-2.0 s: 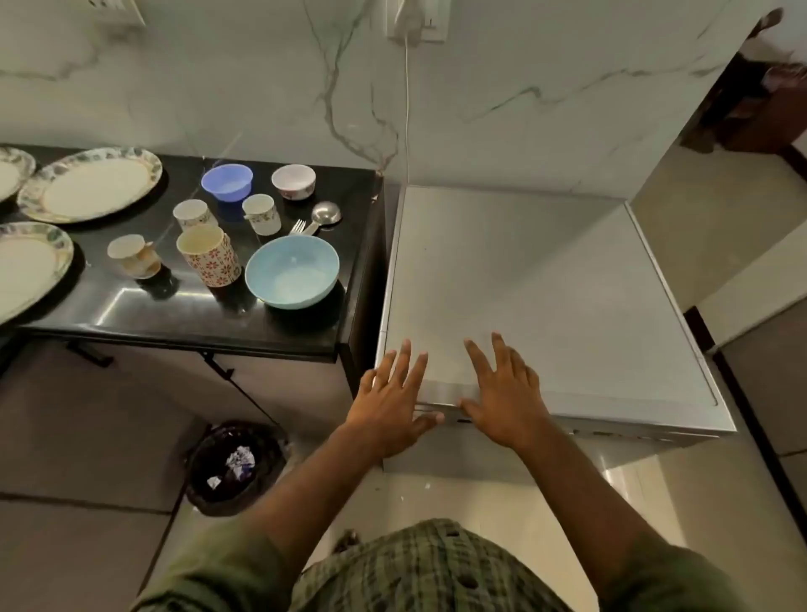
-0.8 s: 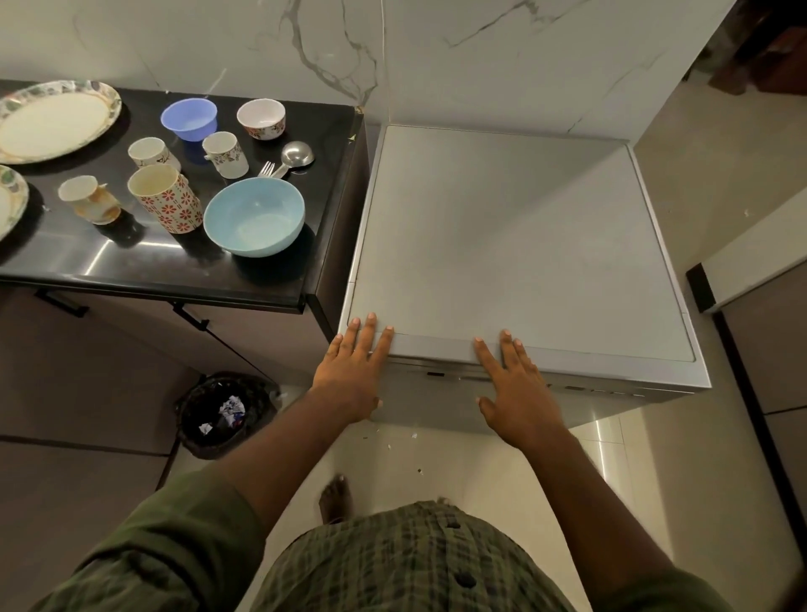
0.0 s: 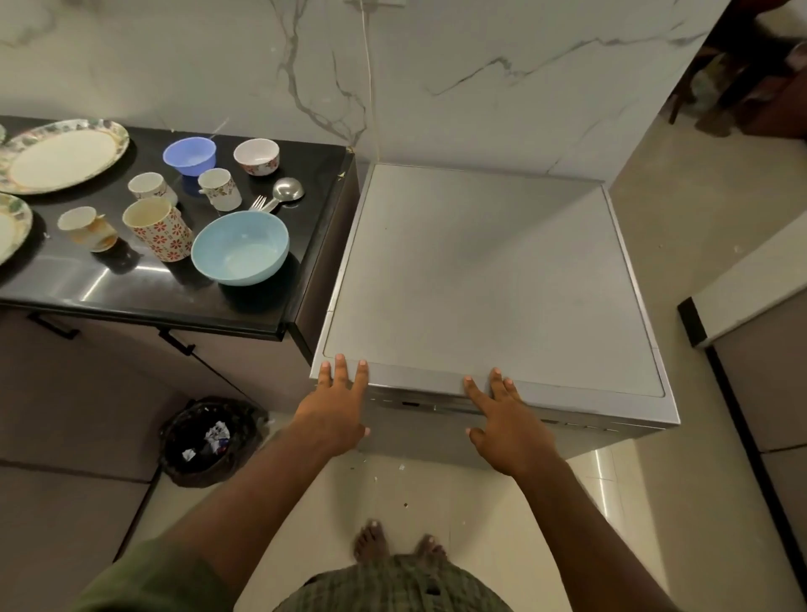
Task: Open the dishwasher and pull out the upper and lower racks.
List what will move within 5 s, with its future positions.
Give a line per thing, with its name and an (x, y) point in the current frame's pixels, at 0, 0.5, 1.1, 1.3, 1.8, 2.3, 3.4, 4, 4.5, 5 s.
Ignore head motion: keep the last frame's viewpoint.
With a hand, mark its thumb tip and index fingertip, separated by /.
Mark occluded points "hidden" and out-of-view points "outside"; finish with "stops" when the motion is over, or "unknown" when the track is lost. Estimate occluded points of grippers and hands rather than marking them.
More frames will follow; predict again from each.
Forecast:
silver dishwasher door: (460, 432) (460, 432) (460, 432) (460, 432) (460, 432) (522, 440) (517, 447) (513, 440) (506, 453) (476, 468)
left hand: (368, 427)/(362, 357) (367, 428)/(360, 358) (369, 426)/(362, 356) (374, 422)/(359, 356) (447, 394)/(433, 427) (445, 385)/(477, 409) (449, 386)/(465, 400) (456, 396)/(463, 402) (459, 421)/(464, 456) (449, 435)/(438, 422)
right hand: (469, 422)/(469, 369) (466, 424)/(468, 373) (467, 417)/(467, 371) (468, 421)/(465, 371) (504, 424)/(493, 380) (509, 425)/(494, 380) (507, 430)/(495, 380) (508, 423)/(493, 381) (507, 428)/(494, 380) (473, 473)/(480, 411)

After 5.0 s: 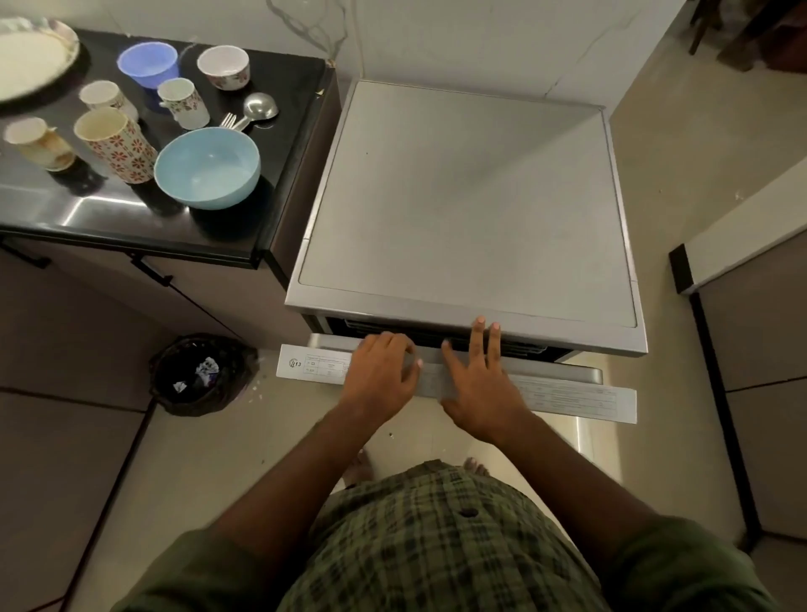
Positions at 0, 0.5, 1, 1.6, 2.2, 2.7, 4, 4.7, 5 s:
silver dishwasher door: (435, 379) (435, 420) (435, 470) (422, 505) (419, 489) (420, 477) (413, 475) stops
lower wire dish rack: hidden (428, 357) (428, 357) (428, 357) (428, 357) (428, 357) (428, 357) (426, 392) (424, 426)
left hand: (421, 360)/(412, 348) (394, 461)/(398, 390) (383, 542)/(391, 469) outside/(380, 554) outside/(370, 600) outside/(372, 600) (412, 389)/(416, 360) (417, 437)/(421, 408) (412, 498)/(412, 457)
right hand: (443, 395)/(454, 338) (427, 471)/(442, 403) (437, 556)/(450, 486) outside/(435, 568) outside/(408, 606) outside/(407, 599) (431, 398)/(441, 366) (419, 445)/(434, 411) (413, 505)/(429, 467)

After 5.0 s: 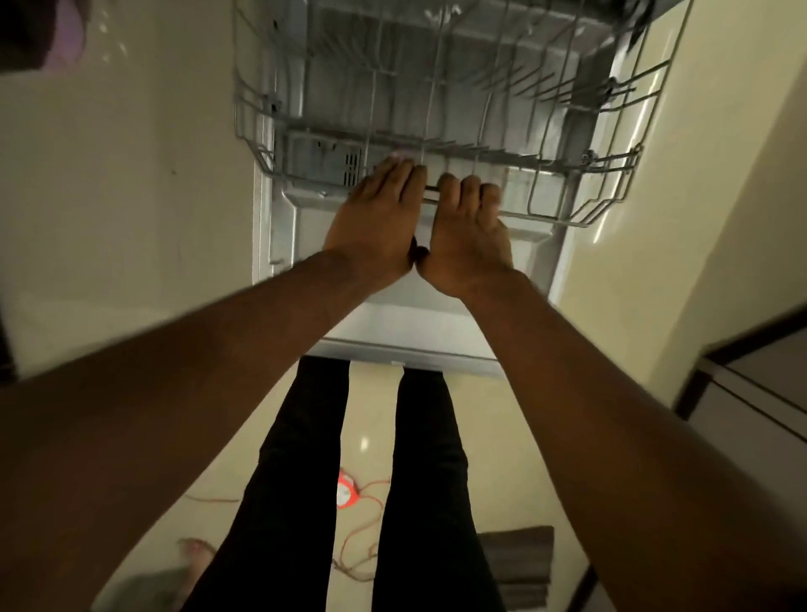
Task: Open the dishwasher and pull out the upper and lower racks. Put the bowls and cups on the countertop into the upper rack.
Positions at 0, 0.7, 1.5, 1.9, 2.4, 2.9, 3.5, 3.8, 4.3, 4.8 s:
lower wire dish rack: (448, 82) (440, 170) (420, 170) stops
upper wire dish rack: hidden hidden outside outside outside (494, 66) (522, 86) (501, 76) stops
left hand: (412, 240)/(416, 159) (375, 360)/(396, 299) outside (410, 3)/outside (366, 326)/(388, 142) (343, 509)/(348, 389) (335, 550)/(317, 424) (255, 600)/(177, 454) unknown
right hand: (413, 252)/(450, 182) (404, 364)/(425, 304) outside (511, 15)/outside (465, 345)/(526, 187) (442, 518)/(457, 409) (445, 532)/(452, 410) (360, 531)/(335, 381) unknown

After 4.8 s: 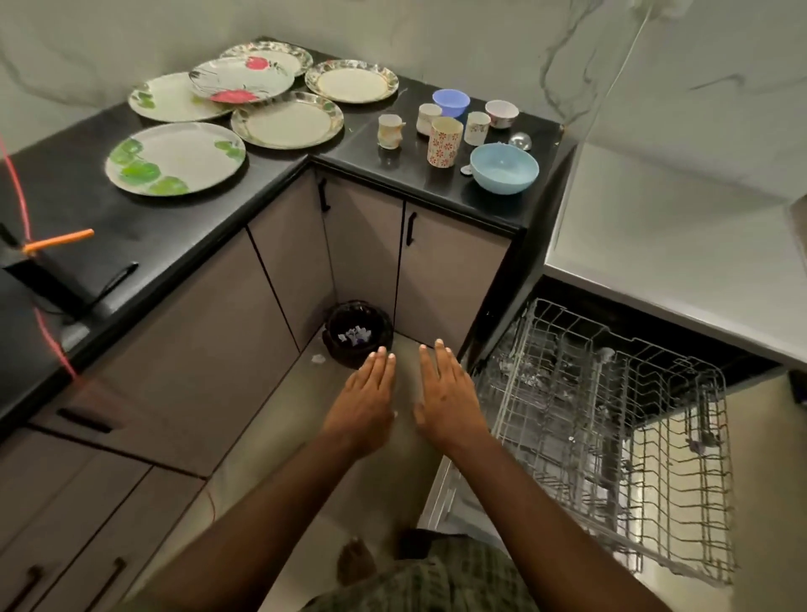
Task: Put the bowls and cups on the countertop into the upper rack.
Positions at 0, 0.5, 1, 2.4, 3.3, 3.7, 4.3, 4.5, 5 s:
large light blue bowl: (504, 168) (504, 168) (504, 168) (512, 168) (628, 323) (646, 439) (646, 462) (645, 472) (650, 466)
left hand: (396, 408)/(387, 351) (401, 339)/(403, 290) (423, 282)/(430, 230) (490, 169)/(487, 153) (627, 267)/(638, 279) (622, 365)/(646, 368) (618, 372)/(631, 368) (618, 371)/(633, 367) (622, 354)/(639, 349)
right hand: (418, 399)/(427, 343) (403, 338)/(428, 286) (427, 254)/(446, 224) (521, 176)/(540, 176) (656, 335)/(634, 303) (676, 454)/(661, 424) (653, 434)/(686, 464) (632, 448)/(677, 460) (634, 433)/(667, 444)

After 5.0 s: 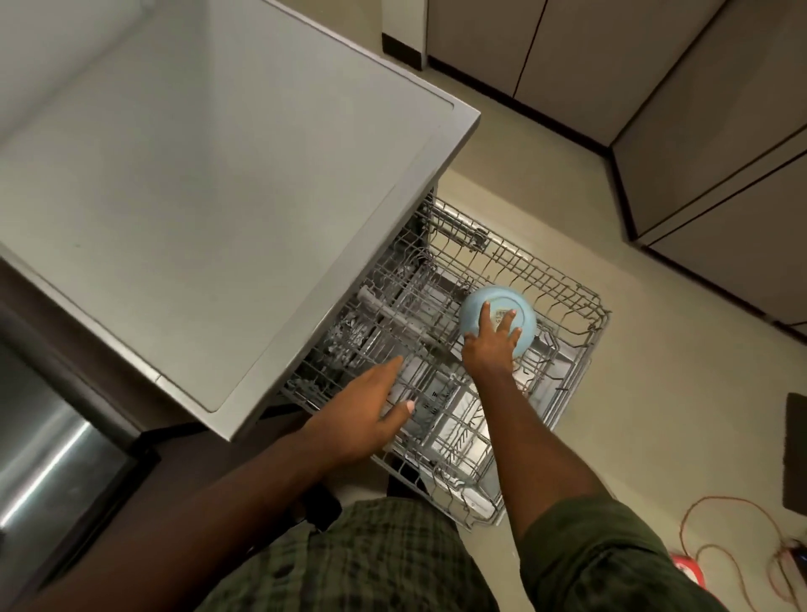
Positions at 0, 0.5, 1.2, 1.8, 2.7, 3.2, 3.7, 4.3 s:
tall red floral mug: outside outside outside outside outside (21, 471) (303, 423) (467, 425)
left hand: (416, 398)/(405, 346) (321, 411)/(310, 358) (16, 537)/outside outside outside (20, 541)/outside (270, 484)/(270, 396) (346, 478)/(362, 432)
right hand: (471, 334)/(487, 303) (356, 357)/(354, 340) (7, 532)/outside outside outside (51, 441)/(50, 466) (337, 399)/(297, 403) (456, 433)/(480, 408)

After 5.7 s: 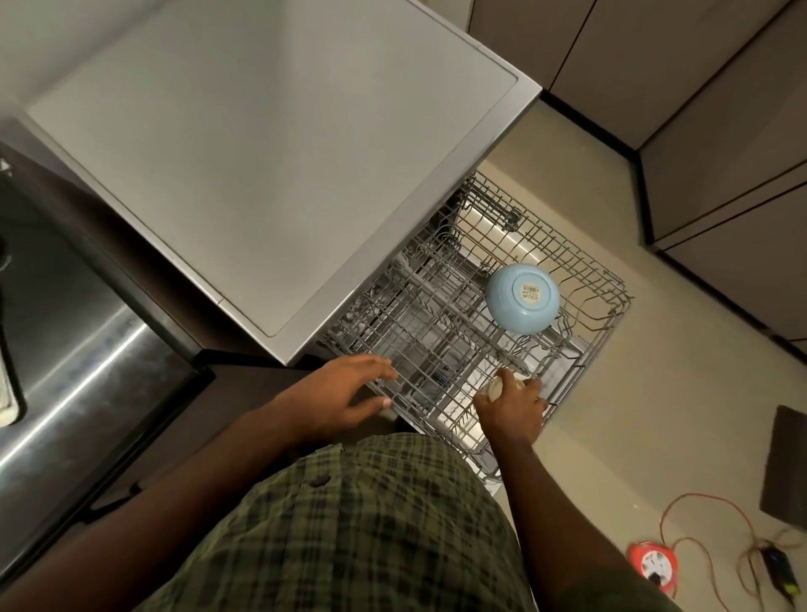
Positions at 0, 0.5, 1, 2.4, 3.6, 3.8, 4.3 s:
small white patterned teacup: outside outside outside outside outside outside (165, 327)
left hand: (389, 398)/(400, 369) (391, 398)/(402, 370) (390, 394)/(402, 368) outside outside outside (203, 360)/(167, 301)
right hand: (480, 397)/(501, 375) (478, 401)/(496, 371) (476, 402)/(498, 368) (47, 434)/(26, 412) (35, 434)/(19, 402) (21, 418)/(27, 403) (203, 302)/(179, 318)

